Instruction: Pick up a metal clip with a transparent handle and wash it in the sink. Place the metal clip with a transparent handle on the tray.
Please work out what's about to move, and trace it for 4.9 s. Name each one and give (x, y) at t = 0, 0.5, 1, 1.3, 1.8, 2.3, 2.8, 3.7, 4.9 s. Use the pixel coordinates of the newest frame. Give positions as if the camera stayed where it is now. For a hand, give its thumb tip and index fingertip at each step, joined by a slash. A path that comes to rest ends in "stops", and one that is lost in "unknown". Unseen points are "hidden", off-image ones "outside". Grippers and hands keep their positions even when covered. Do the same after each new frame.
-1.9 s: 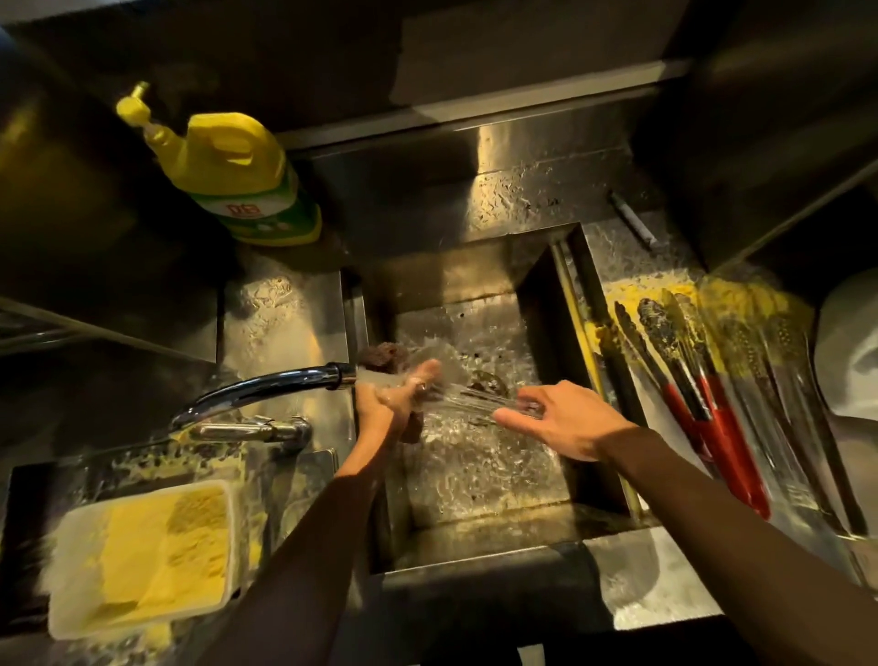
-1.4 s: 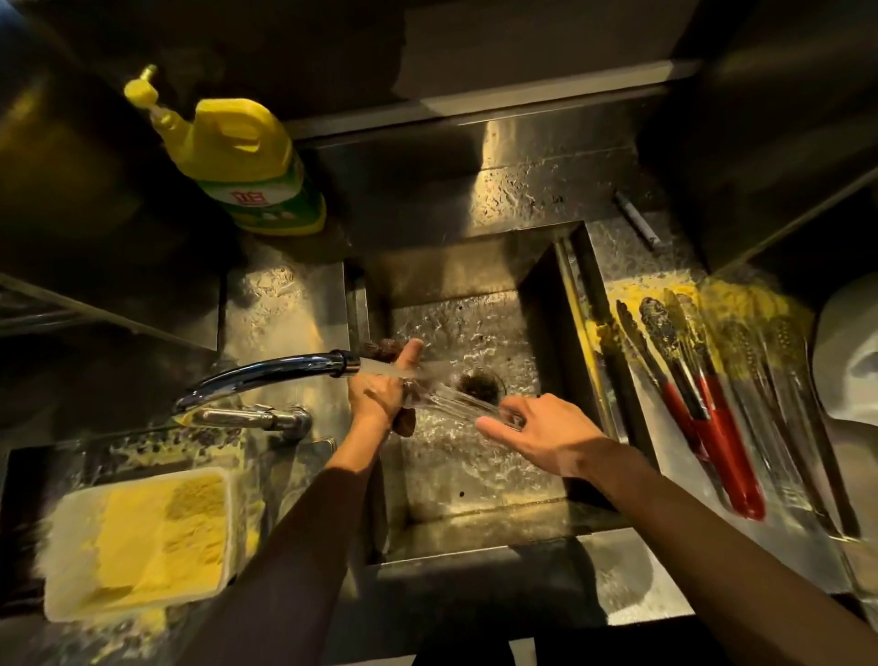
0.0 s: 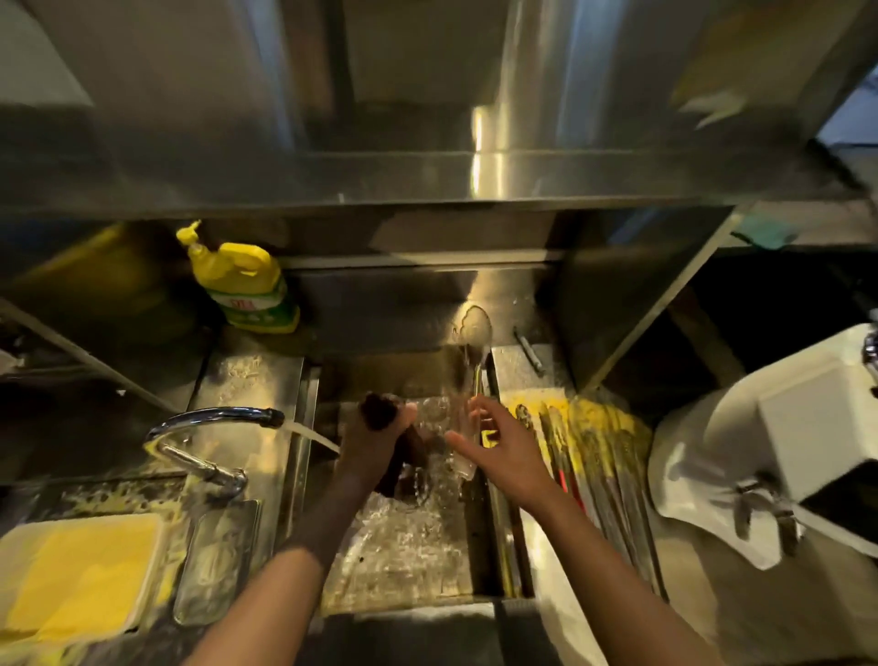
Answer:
dark brown cloth: (395, 437) (457, 420) (533, 430) (705, 483) outside outside outside outside (532, 502)
transparent tongs: (471, 389) (559, 391) (736, 444) outside hidden hidden hidden hidden hidden
left hand: (418, 406)/(407, 415) (480, 393)/(473, 401) (572, 407)/(561, 418) (790, 470)/(751, 457) outside unknown
right hand: (446, 435)/(461, 406) (528, 439)/(536, 397) (648, 478)/(668, 425) outside outside unknown

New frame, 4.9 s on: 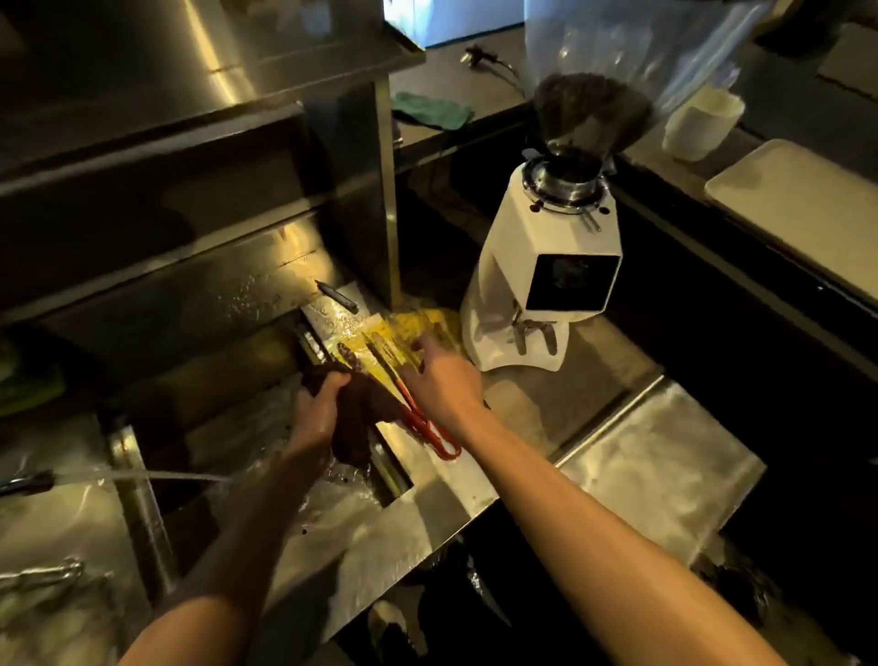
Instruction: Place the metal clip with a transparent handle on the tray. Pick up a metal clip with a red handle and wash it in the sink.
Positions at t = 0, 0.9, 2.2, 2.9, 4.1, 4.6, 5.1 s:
dark brown cloth: (351, 409) (346, 414) (192, 486) (189, 488) (170, 470) (170, 468) (181, 462)
red-handled metal tongs: (412, 391) (404, 385) (268, 475) (261, 484) (246, 475) (274, 459) (269, 460)
left hand: (349, 374)/(352, 375) (337, 377)/(339, 393) (154, 439)/(159, 480) (152, 447)/(162, 473) (179, 453)/(186, 452) (174, 457)/(169, 456) (147, 448)/(176, 439)
right hand: (402, 360)/(412, 342) (416, 393)/(420, 372) (240, 477)/(287, 477) (229, 488)/(279, 491) (213, 472)/(266, 484) (253, 453)/(299, 460) (228, 465)/(266, 482)

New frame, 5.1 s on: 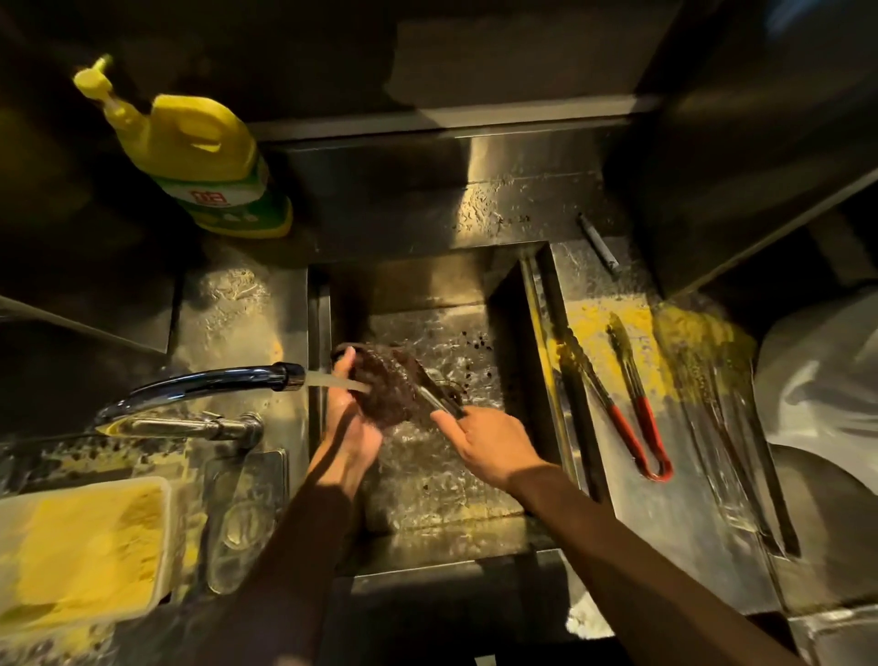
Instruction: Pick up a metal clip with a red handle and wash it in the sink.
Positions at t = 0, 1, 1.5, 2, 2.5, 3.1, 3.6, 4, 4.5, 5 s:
dark brown cloth: (387, 384) (389, 419) (424, 414) (544, 449) (689, 442) outside outside hidden hidden hidden
red-handled metal tongs: (442, 401) (464, 374) (535, 387) (867, 541) hidden hidden hidden hidden hidden hidden
left hand: (362, 353)/(388, 354) (396, 376)/(378, 382) (447, 382)/(433, 390) (575, 408)/(566, 407) (740, 420)/(706, 390) outside outside unknown
right hand: (435, 415)/(461, 450) (454, 410)/(464, 419) (494, 414)/(493, 403) (656, 459)/(659, 461) outside outside outside unknown

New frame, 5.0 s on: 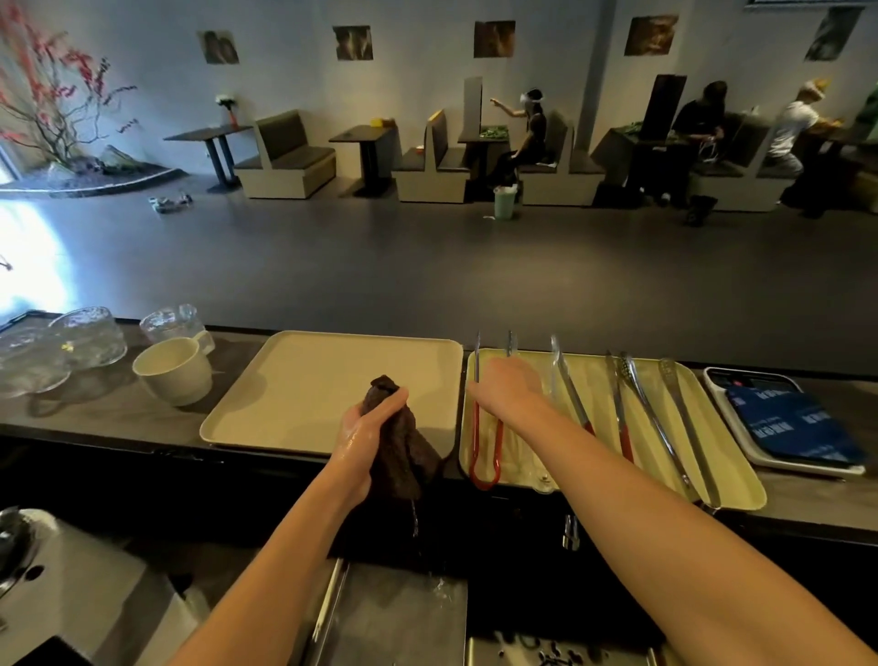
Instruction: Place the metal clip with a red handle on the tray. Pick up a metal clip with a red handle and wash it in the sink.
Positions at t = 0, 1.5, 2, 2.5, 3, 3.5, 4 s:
dark brown cloth: (401, 446) outside outside outside outside hidden hidden
red-handled metal tongs: (490, 412) (346, 606) hidden hidden hidden hidden hidden
left hand: (409, 390)/(405, 405) outside outside outside outside unknown
right hand: (474, 376)/(490, 394) outside outside outside outside outside unknown

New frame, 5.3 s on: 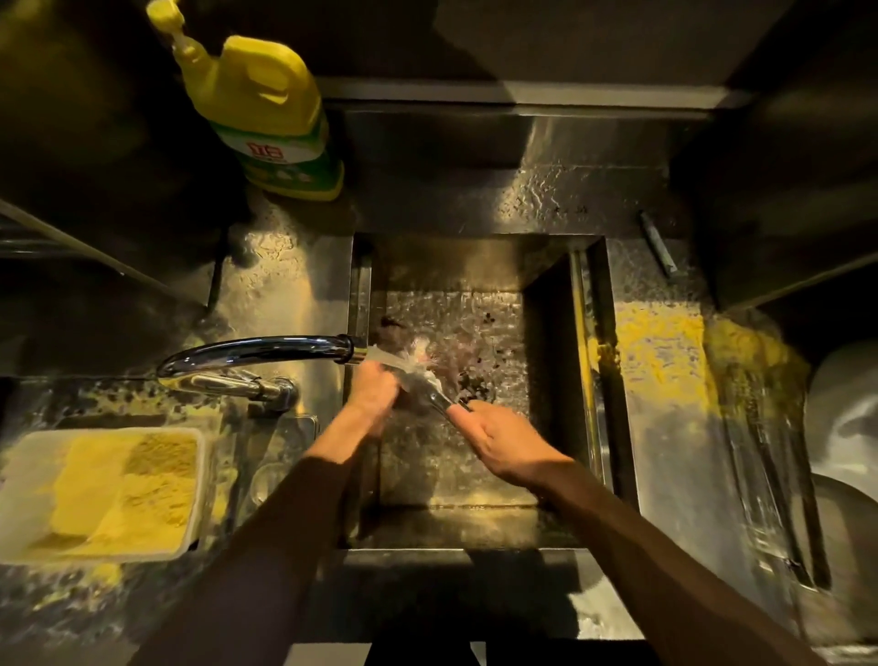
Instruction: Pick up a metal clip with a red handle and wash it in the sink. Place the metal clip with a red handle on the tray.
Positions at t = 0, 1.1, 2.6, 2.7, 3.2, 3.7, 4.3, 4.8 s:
dark brown cloth: (412, 354) (422, 378) (824, 320) outside outside hidden hidden hidden
red-handled metal tongs: (436, 390) (480, 387) outside outside hidden hidden hidden outside
left hand: (418, 366)/(412, 359) (428, 359)/(400, 357) outside outside outside unknown
right hand: (451, 407)/(472, 443) (489, 410)/(513, 428) outside outside unknown

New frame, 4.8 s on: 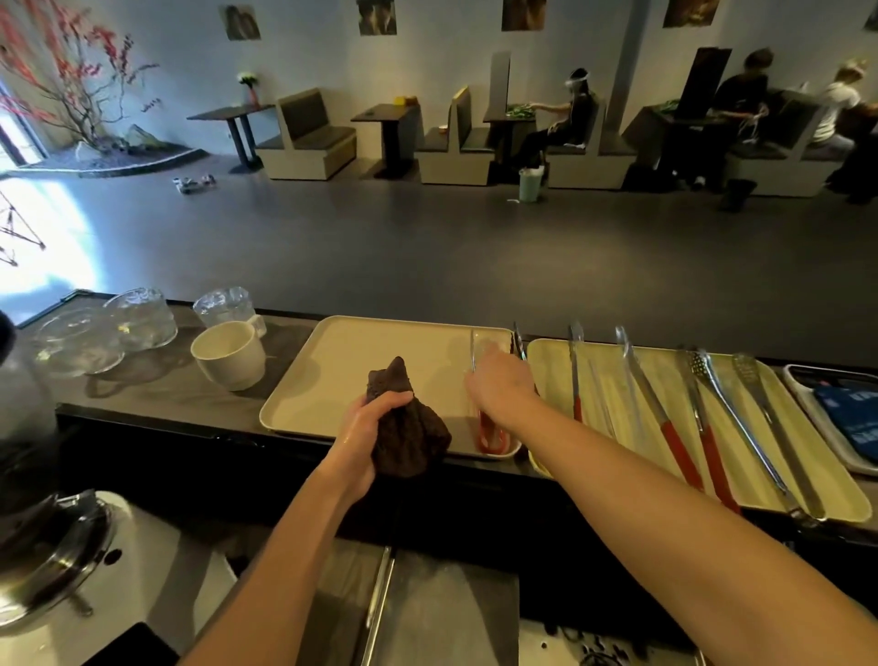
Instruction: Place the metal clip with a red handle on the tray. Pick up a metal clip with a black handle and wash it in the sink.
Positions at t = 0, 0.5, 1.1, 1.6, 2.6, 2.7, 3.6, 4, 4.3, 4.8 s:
dark brown cloth: (405, 426) (340, 491) outside outside outside outside hidden outside outside hidden
left hand: (411, 392)/(413, 393) (346, 454)/(359, 449) outside outside outside outside unknown
right hand: (473, 366)/(486, 351) (384, 394)/(417, 399) outside outside outside outside outside outside outside outside

